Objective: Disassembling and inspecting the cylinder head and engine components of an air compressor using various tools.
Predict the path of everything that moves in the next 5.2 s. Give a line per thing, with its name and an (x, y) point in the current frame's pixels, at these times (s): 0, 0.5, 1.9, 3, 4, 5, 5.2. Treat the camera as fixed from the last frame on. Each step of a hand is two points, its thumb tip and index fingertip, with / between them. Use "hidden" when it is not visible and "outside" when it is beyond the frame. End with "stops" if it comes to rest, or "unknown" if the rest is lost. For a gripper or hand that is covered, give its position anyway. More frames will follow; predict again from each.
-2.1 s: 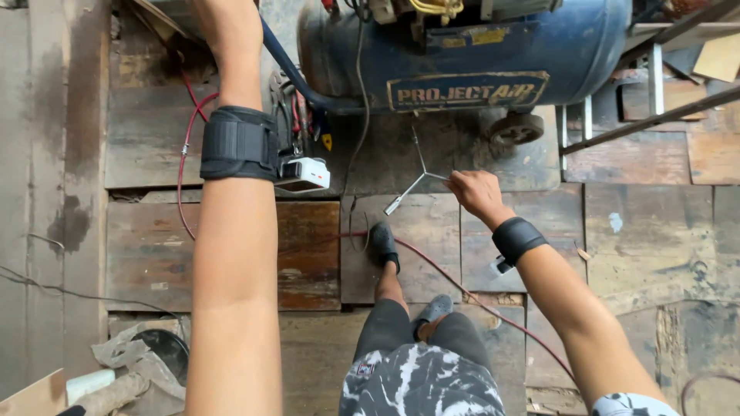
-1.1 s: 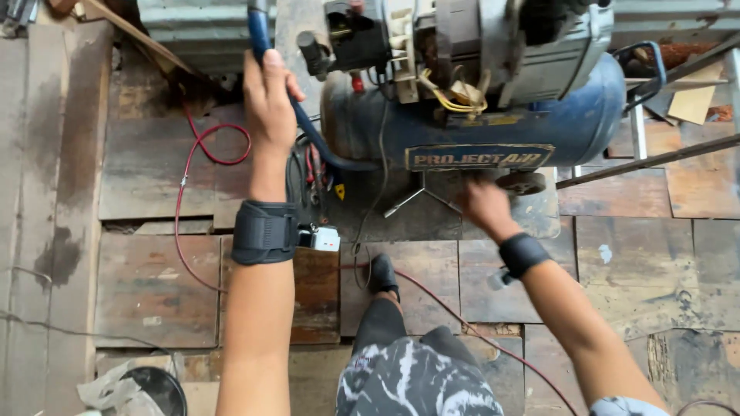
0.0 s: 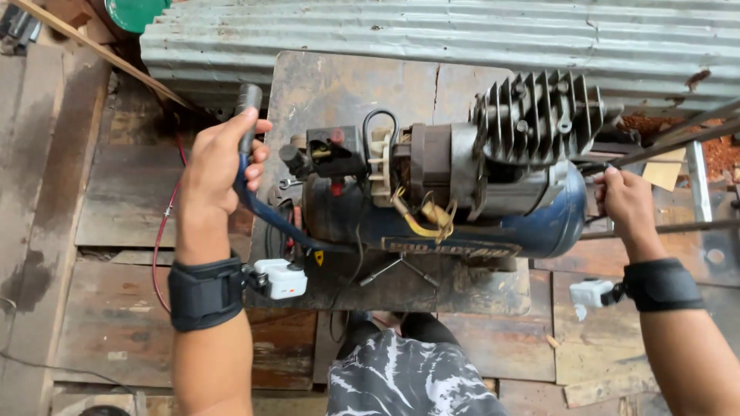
blue air compressor tank with handles: (445, 226) (448, 188) (452, 161) (448, 144) (445, 171) (439, 183) (439, 183)
motor and pump with finned cylinder head: (486, 156) (473, 128) (478, 93) (469, 76) (465, 92) (431, 96) (431, 96)
left hand: (249, 112)/(266, 129) (250, 95)/(263, 123) (234, 53)/(251, 94) (233, 58)/(254, 99) (223, 45)/(246, 78) (258, 106)/(219, 74) (267, 111)/(222, 78)
right hand: (610, 172)/(597, 186) (585, 164)/(584, 179) (590, 137)/(587, 155) (566, 105)/(560, 123) (596, 93)/(584, 112) (616, 111)/(633, 96) (601, 103)/(625, 79)

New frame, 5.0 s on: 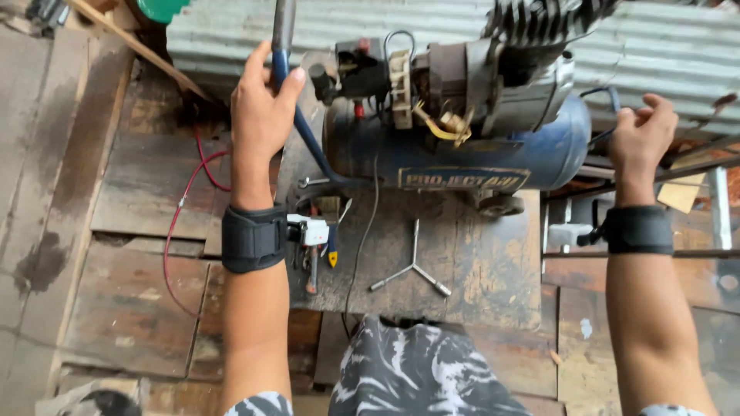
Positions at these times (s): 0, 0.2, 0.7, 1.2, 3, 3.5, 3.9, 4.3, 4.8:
Y-shaped socket wrench: (413, 266) (413, 266) (413, 266) (400, 239) (485, 268) (484, 286) (482, 271) (484, 277) (484, 277)
gray power cord: (372, 214) (372, 214) (372, 214) (349, 189) hidden (294, 30) (247, 73) (250, 149) (250, 149)
left hand: (300, 75)/(269, 45) (305, 84)/(270, 51) (321, 105)/(306, 92) (353, 199)/(336, 187) unknown
right hand: (628, 116)/(646, 103) (612, 102)/(636, 81) (432, 208)/(436, 208) (411, 255)/(415, 248) (495, 278)/(496, 279) (498, 293)/(497, 292) (493, 288)/(493, 289) (495, 274)/(501, 275) (580, 154)/(586, 157)

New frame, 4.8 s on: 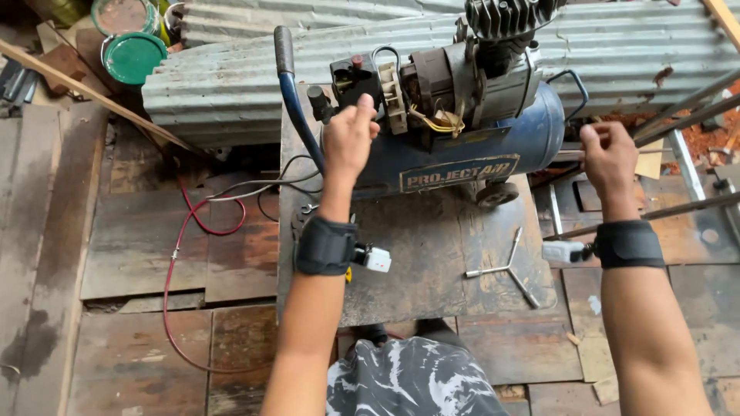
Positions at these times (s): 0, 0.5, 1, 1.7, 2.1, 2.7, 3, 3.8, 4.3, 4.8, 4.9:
motor and pump with finned cylinder head: (468, 79) (482, 69) (482, 63) (477, 71) (479, 69) (476, 62) (477, 68) (483, 67) (509, 55) (521, 76) (522, 90)
left hand: (366, 96)/(375, 120) (394, 106)/(372, 115) (392, 101)/(385, 111) (397, 108)/(384, 116) (396, 114)/(395, 149) (382, 108)/(386, 111) (385, 116)/(388, 118) (384, 123)/(390, 125) (392, 125)/(400, 128) (386, 139)/(398, 136) (384, 149)/(395, 150)
right hand: (584, 129)/(588, 132) (541, 64)/(533, 60) (537, 46)/(520, 48) (527, 51)/(507, 47) (531, 51)/(513, 48) (529, 44)/(512, 37) (531, 44)/(514, 39) (536, 64)/(523, 52) (561, 60)/(557, 38) (574, 71)/(573, 48) (585, 79)/(574, 59)

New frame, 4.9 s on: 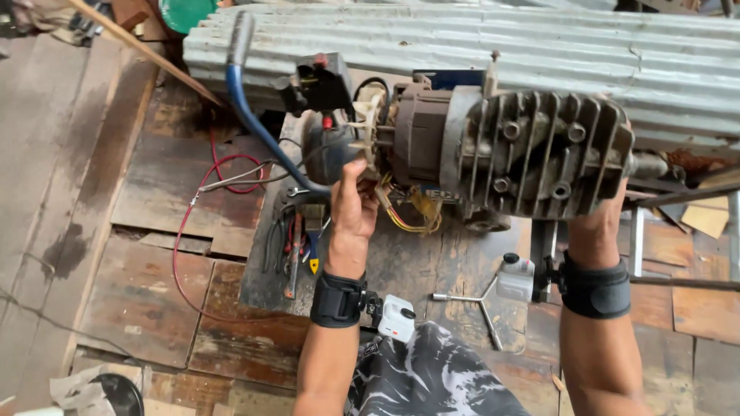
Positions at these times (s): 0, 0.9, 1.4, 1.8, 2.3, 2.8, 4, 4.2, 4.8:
motor and pump with finned cylinder head: (495, 148) (411, 236) (394, 235) (385, 235) (390, 236) (395, 218) (413, 244) (410, 241) (401, 256)
Y-shaped socket wrench: (482, 299) (482, 299) (482, 299) (482, 299) (482, 299) (482, 299) (471, 275) (479, 271) (522, 227)
left hand: (357, 163)/(374, 164) (319, 234)/(328, 237) (321, 237)/(327, 242) (318, 240)/(324, 243) (320, 238)/(327, 242) (332, 219)/(338, 228) (420, 250)/(408, 207) (419, 250)/(406, 206) (430, 253)/(432, 192)
right hand: (591, 140)/(591, 108) (469, 261)/(465, 245) (437, 254)/(432, 240) (431, 246)/(426, 234) (439, 237)/(430, 230) (448, 224)/(445, 224) (472, 282)/(476, 279) (479, 280)/(485, 278) (513, 251)/(524, 255)

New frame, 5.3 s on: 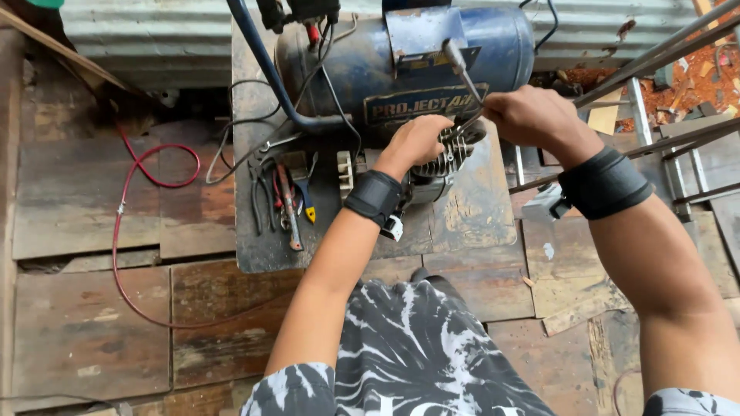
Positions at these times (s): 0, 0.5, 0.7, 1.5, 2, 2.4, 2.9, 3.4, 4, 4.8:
motor and pump with finned cylinder head: (425, 168) (435, 160) (443, 162) (435, 160) (449, 162) (453, 164) (433, 167) (407, 153) (414, 156) (443, 170)
Y-shaped socket wrench: (480, 102) (533, 80) (546, 73) (523, 54) (545, 71) (538, 71) (509, 78) (474, 87) (495, 94) (532, 106)
left hand: (438, 144)/(450, 122) (442, 137)/(450, 124) (449, 137)/(455, 126) (456, 134)/(459, 124) (478, 127)/(468, 122) (481, 127)/(477, 118) (465, 169)/(455, 118) (469, 162)/(455, 121) (471, 161)/(458, 119) (481, 148)/(462, 104)
right hand: (484, 112)/(492, 116) (492, 98)/(496, 102) (495, 97)/(492, 100) (499, 93)/(501, 96) (495, 102)/(506, 102) (482, 116)/(490, 97) (477, 117)/(495, 121) (476, 119)/(489, 119) (490, 120)/(495, 125) (480, 125)/(493, 126)

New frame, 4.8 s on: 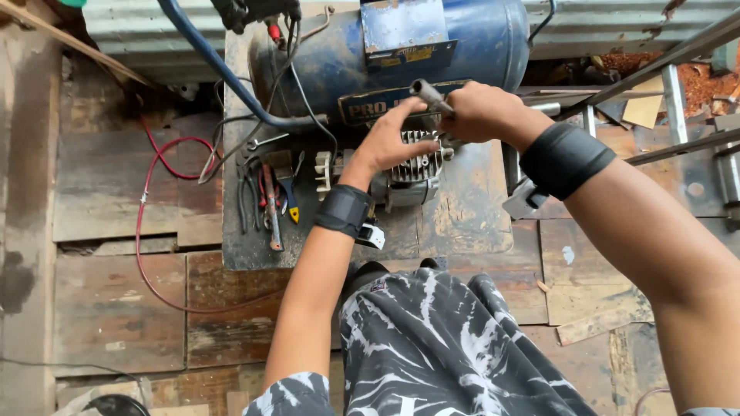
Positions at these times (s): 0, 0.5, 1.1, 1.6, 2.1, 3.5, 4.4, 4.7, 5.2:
Y-shaped socket wrench: (451, 110) (434, 104) (453, 110) (481, 79) (475, 87) (456, 102) (450, 105) (459, 108) (453, 113)
left hand: (438, 151)/(426, 105) (409, 85)/(409, 90) (401, 85)/(400, 93) (475, 55)/(470, 57) (415, 76)/(378, 31) (454, 158)/(460, 146) (466, 46)/(471, 33) (466, 57)/(472, 46) (462, 55)/(474, 33)
right hand: (443, 127)/(459, 128) (423, 127)/(443, 96) (568, 50)/(514, 75) (469, 107)/(466, 72) (486, 64)/(474, 85) (444, 96)/(444, 119) (474, 100)/(468, 103) (425, 188)/(427, 181) (432, 170)/(456, 188)

